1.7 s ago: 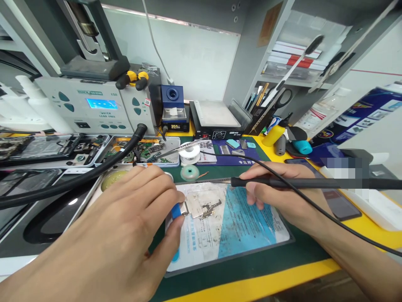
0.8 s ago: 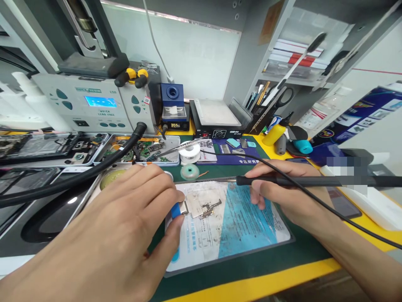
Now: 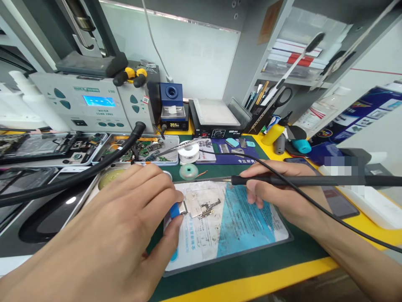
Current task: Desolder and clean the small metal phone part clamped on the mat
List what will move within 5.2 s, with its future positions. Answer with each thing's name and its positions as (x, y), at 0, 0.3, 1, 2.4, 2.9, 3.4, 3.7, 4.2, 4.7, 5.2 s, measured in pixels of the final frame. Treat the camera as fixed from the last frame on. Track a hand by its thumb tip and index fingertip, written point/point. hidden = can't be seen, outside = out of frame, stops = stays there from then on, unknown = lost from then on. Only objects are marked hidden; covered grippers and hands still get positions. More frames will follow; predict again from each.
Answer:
black soldering iron: (295, 180) (295, 180) (286, 171) (283, 162) (282, 165) (280, 166) (279, 166) (284, 169) (292, 177) (300, 184)
right hand: (244, 180)/(239, 178) (242, 180)/(238, 177) (244, 175)/(239, 173) (250, 173)/(248, 168) (248, 175)/(245, 170) (246, 174)/(242, 170) (245, 174)/(241, 170) (242, 176)/(237, 173) (244, 187)/(239, 180) (251, 192)/(247, 189)

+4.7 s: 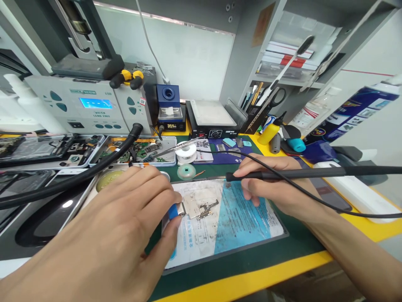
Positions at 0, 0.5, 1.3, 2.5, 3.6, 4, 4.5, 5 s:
black soldering iron: (285, 174) (292, 180) (291, 181) (284, 175) (290, 181) (281, 163) (282, 161) (284, 160)
left hand: (175, 217)/(181, 208) (173, 218)/(180, 208) (175, 218)/(181, 207) (174, 217)/(179, 209) (181, 223)/(181, 211) (174, 216)/(181, 208) (177, 224)/(179, 211) (173, 213)/(181, 204)
right hand: (240, 186)/(235, 178) (247, 190)/(242, 187) (241, 186)/(237, 180) (239, 176)/(236, 175) (244, 181)/(241, 183) (249, 161)/(244, 168) (268, 179)/(263, 166) (262, 176)/(255, 163)

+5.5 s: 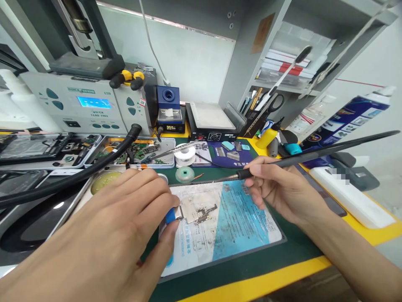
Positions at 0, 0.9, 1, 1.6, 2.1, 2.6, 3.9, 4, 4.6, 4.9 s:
black soldering iron: (286, 163) (287, 167) (289, 183) (276, 200) (275, 218) (273, 224) (314, 129) (306, 134) (290, 151) (293, 154)
left hand: (175, 220)/(179, 212) (175, 222)/(179, 218) (174, 225)/(178, 220) (176, 226)/(180, 223) (178, 221)/(182, 218) (182, 230)/(184, 217) (173, 226)/(184, 215) (175, 226)/(185, 212) (178, 221)/(185, 219) (177, 219)/(188, 216)
right hand: (248, 168)/(250, 173) (224, 181)/(220, 174) (230, 189)/(225, 183) (229, 194)/(221, 189) (228, 205)/(217, 201) (229, 206)/(216, 206) (302, 101)/(291, 120) (286, 114)/(281, 131) (259, 144)/(263, 165) (262, 158)/(256, 157)

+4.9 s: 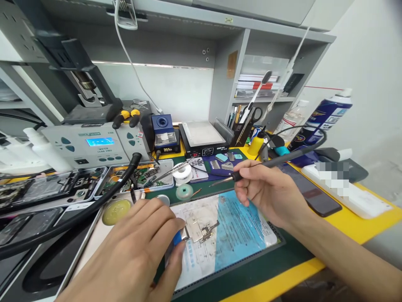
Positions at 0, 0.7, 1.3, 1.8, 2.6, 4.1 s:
black soldering iron: (263, 166) (269, 171) (249, 166) (253, 169) (256, 168) (256, 164)
left hand: (178, 235)/(188, 231) (176, 237)/(186, 234) (177, 241)/(177, 247) (179, 236)/(180, 244) (178, 242)/(185, 227) (187, 192)/(176, 185)
right hand: (239, 172)/(238, 171) (248, 184)/(242, 179) (226, 176)/(228, 177) (221, 175)/(224, 178) (221, 177)/(236, 183) (230, 161)/(231, 169)

